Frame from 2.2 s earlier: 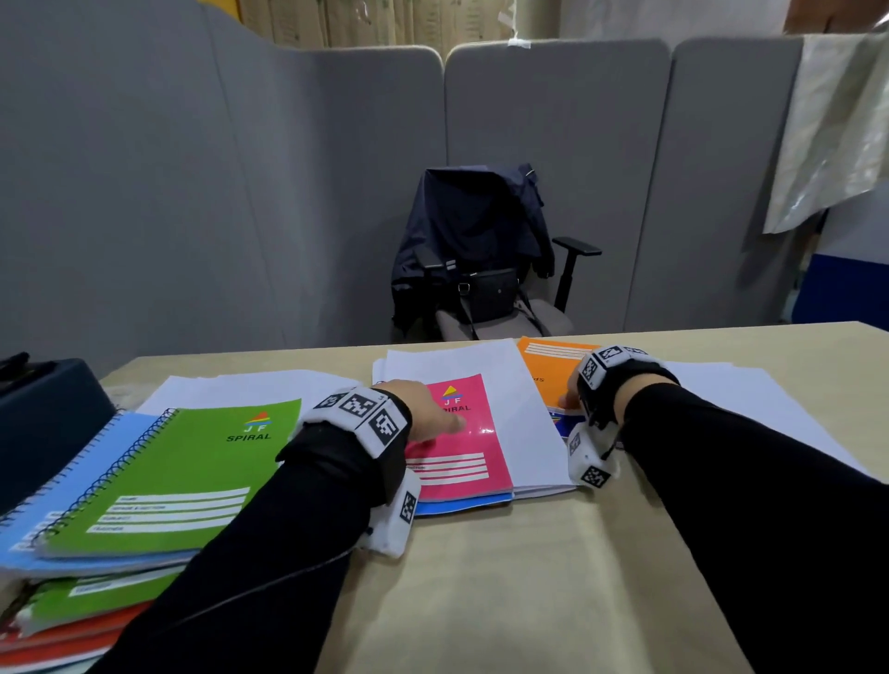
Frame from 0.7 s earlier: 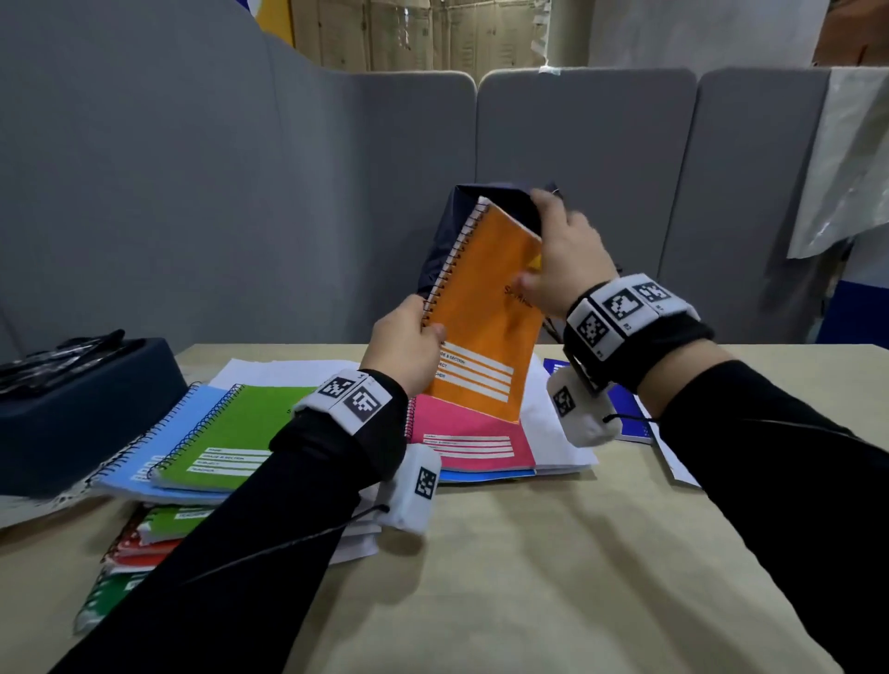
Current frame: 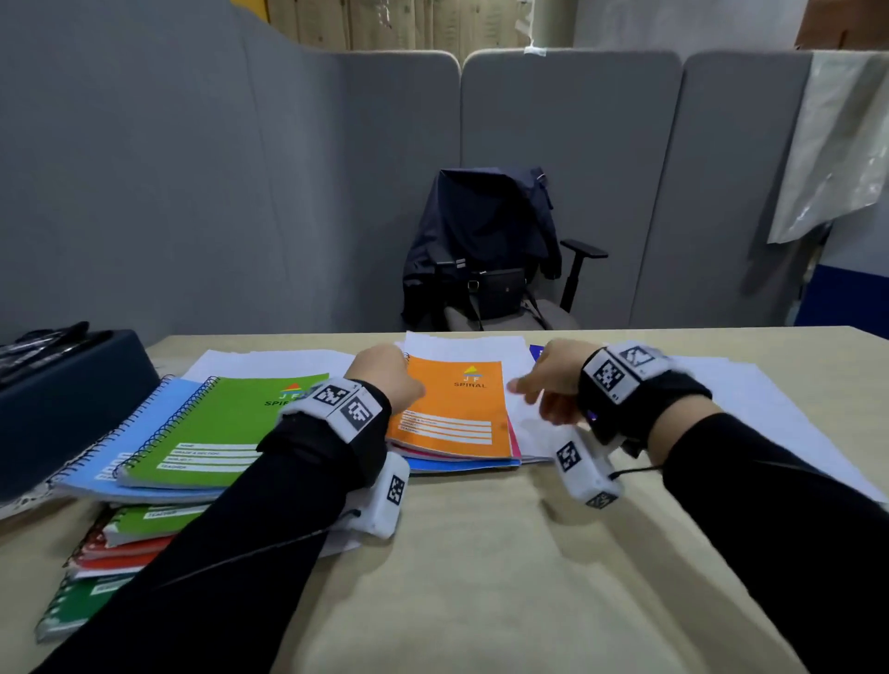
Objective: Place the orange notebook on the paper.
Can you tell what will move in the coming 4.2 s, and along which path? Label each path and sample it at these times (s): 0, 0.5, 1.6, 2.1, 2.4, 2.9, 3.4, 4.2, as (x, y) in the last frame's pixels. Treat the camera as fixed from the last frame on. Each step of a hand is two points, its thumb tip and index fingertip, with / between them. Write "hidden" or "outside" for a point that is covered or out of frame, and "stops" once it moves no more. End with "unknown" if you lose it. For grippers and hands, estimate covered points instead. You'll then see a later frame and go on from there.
orange spiral notebook: (453, 406) (478, 401) (470, 387) (469, 388) (468, 389) (463, 409) (437, 400) (455, 414)
white paper sheet: (764, 410) (764, 410) (673, 398) (666, 400) (665, 398) (675, 350) (511, 313) (509, 374)
left hand: (418, 385)/(406, 381) (516, 407)/(472, 389) (496, 387)/(459, 400) (498, 389)/(459, 400) (499, 389)/(461, 402) (457, 364)/(448, 388) (358, 306)/(369, 319) (429, 359)/(410, 376)
right hand: (511, 393)/(535, 409) (632, 415)/(668, 398) (633, 443)/(669, 423) (655, 460)/(665, 423) (664, 454)/(670, 430) (681, 348)/(696, 350) (593, 333)/(582, 329) (551, 391)/(540, 380)

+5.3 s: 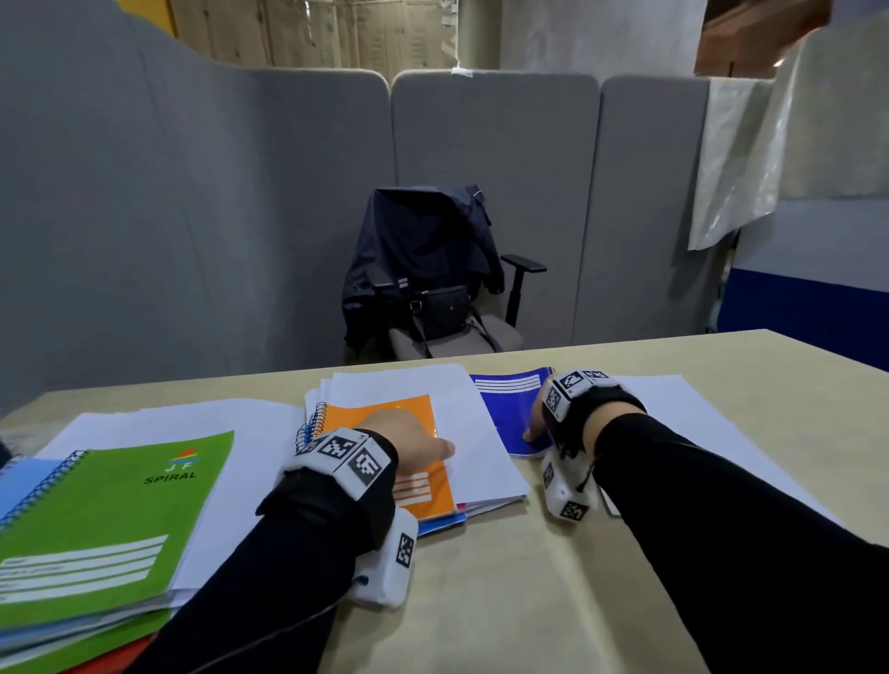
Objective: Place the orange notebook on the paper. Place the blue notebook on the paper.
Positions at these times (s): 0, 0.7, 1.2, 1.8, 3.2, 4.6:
dark blue spiral notebook: (514, 409) (475, 372) (351, 434) (324, 425) (367, 473) (354, 473)
white paper sheet: (702, 431) (702, 431) (702, 431) (702, 431) (733, 485) (450, 321)
left hand: (451, 440)/(419, 446) (403, 376)/(372, 350) (381, 355)/(378, 358) (288, 357)/(288, 376) (452, 466)/(412, 454) (316, 377)/(324, 395)
right hand: (522, 434)/(549, 409) (508, 258)/(488, 272) (418, 282)/(399, 289) (389, 383)/(438, 365) (624, 485)/(631, 470) (541, 337)/(534, 330)

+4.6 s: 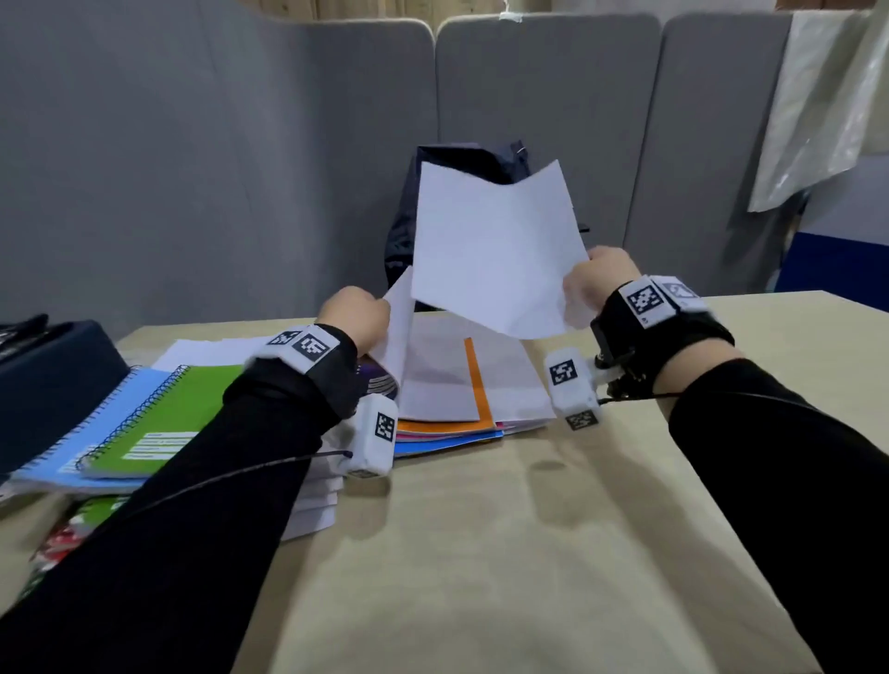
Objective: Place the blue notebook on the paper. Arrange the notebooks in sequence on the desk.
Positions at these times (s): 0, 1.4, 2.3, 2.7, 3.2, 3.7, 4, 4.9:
dark blue spiral notebook: (417, 368) (415, 372) (412, 369) (443, 314) (462, 241) (595, 170) (637, 135) (808, 190)
white paper sheet: (497, 253) (479, 350) (477, 355) (526, 319) (481, 273) (579, 267) (629, 236) (777, 254)
left hand: (375, 308)/(381, 325) (370, 379)/(369, 365) (375, 372)/(368, 375) (381, 279)/(400, 270) (404, 268)/(401, 251) (463, 367)/(455, 362) (497, 367)/(478, 346) (666, 372)/(633, 342)
right hand: (580, 279)/(574, 274) (522, 359)/(523, 352) (505, 352)/(518, 317) (492, 261)/(433, 207) (525, 193)/(506, 187) (671, 326)/(674, 312) (596, 383)/(594, 359) (786, 346)/(776, 326)

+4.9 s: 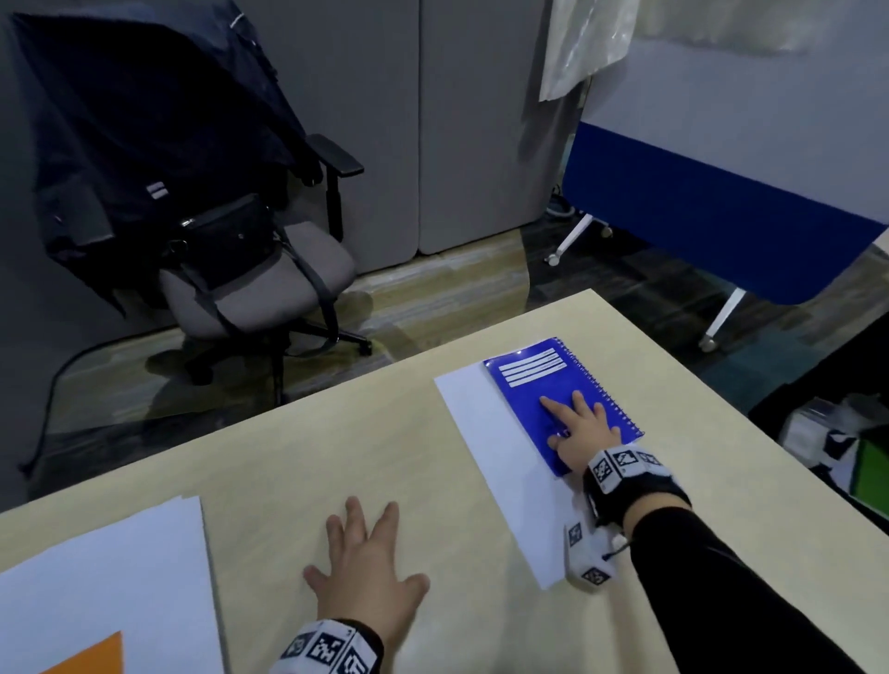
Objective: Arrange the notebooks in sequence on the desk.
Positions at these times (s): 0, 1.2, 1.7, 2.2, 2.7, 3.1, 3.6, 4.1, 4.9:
orange spiral notebook: (94, 659) (94, 659) (94, 659) (94, 659) outside outside outside (616, 673) (785, 588)
dark blue spiral notebook: (561, 403) (589, 345) stops
white paper sheet: (125, 584) (125, 584) (125, 584) (125, 584) (126, 612) (135, 621) (392, 590) (599, 564) (747, 506)
white paper sheet: (528, 466) (562, 396) (568, 386) (583, 387) stops
left hand: (424, 571)/(391, 496) (443, 526)/(403, 448) (445, 526)/(403, 446) (307, 516)/(290, 487) outside outside outside (379, 657)/(369, 553) (481, 583)/(432, 489)
right hand: (552, 436)/(545, 396) (576, 382)/(579, 347) (579, 372)/(585, 338) (433, 437)/(447, 394) outside outside outside/(346, 652) (537, 656)/(561, 570) (723, 601)/(704, 519)

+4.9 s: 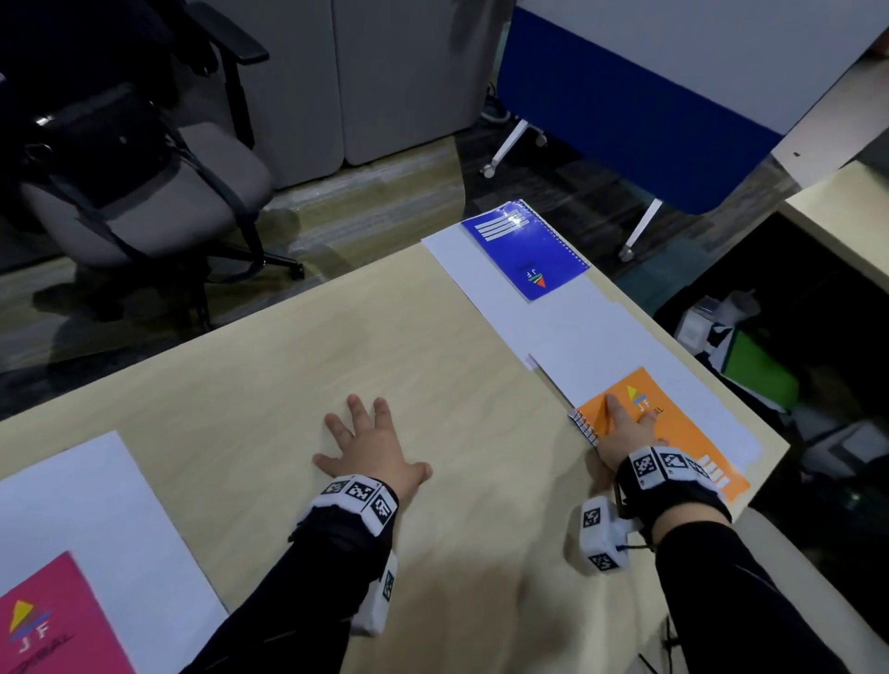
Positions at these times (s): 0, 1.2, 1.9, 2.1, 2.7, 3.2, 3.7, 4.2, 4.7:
orange spiral notebook: (660, 438) (689, 438) (675, 437) stops
pink spiral notebook: (56, 625) (56, 625) (56, 625) outside outside (401, 580) (527, 540) (569, 527) (590, 526)
white paper sheet: (639, 382) (658, 374) (642, 367) stops
white paper sheet: (104, 542) (104, 542) (104, 542) (144, 495) (184, 507) (415, 467) (529, 453) (552, 448) (566, 444)
left hand: (427, 468)/(377, 397) (432, 456)/(388, 391) (63, 614)/(42, 591) outside outside (228, 594)/(220, 547) (351, 555)/(318, 476) (396, 530)/(348, 449) (402, 524)/(349, 445)
right hand: (617, 456)/(608, 397) (644, 464)/(642, 402) (228, 525)/(218, 503) (105, 663)/(94, 643) outside/(85, 656) (308, 612)/(324, 529) (486, 568)/(492, 481) (551, 572)/(546, 470) (578, 569)/(573, 468)

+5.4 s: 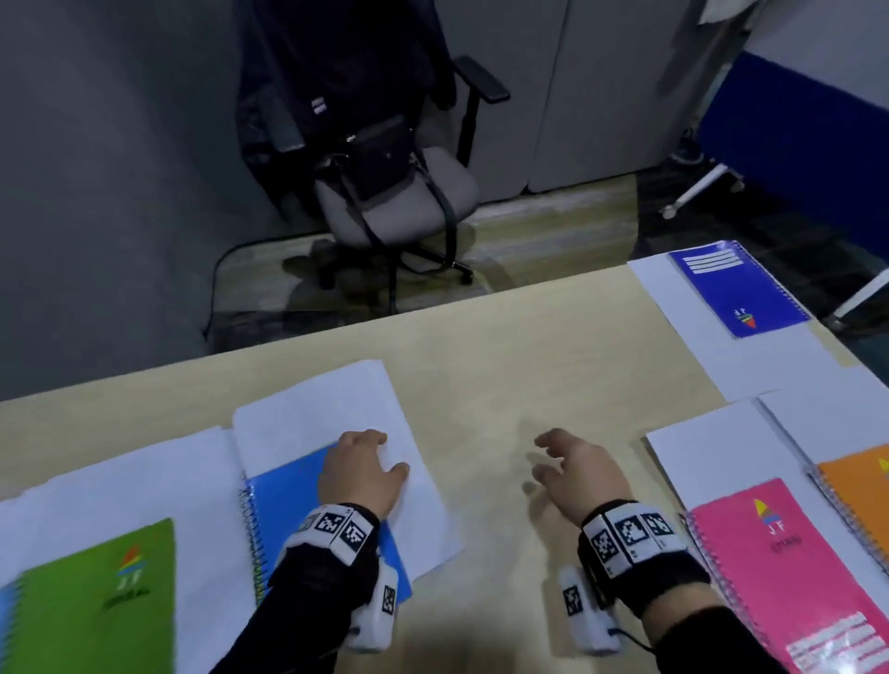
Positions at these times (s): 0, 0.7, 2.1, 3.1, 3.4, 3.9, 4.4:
light blue spiral notebook: (313, 528) (342, 518) (585, 338) (630, 321) (637, 314) (642, 308) (642, 308)
yellow spiral notebook: hidden (310, 490) (310, 490) (310, 490) (310, 490) (310, 490) (341, 531)
white paper sheet: (340, 438) (390, 415) (555, 397) (609, 383) (618, 375) (638, 363) (638, 363)
white paper sheet: hidden (307, 436) (307, 436) (307, 436) (307, 436) (307, 436) (350, 434)
left hand: (404, 460)/(383, 434) (290, 476)/(292, 464) (491, 425)/(476, 378) (514, 397)/(494, 346) (514, 398)/(494, 346) (481, 388)/(456, 362) (308, 495)/(285, 467)
right hand: (538, 465)/(534, 439) (374, 510)/(344, 460) (556, 395)/(553, 359) (685, 334)/(694, 323) (685, 331)/(702, 316) (550, 356)/(562, 332) (381, 529)/(348, 485)

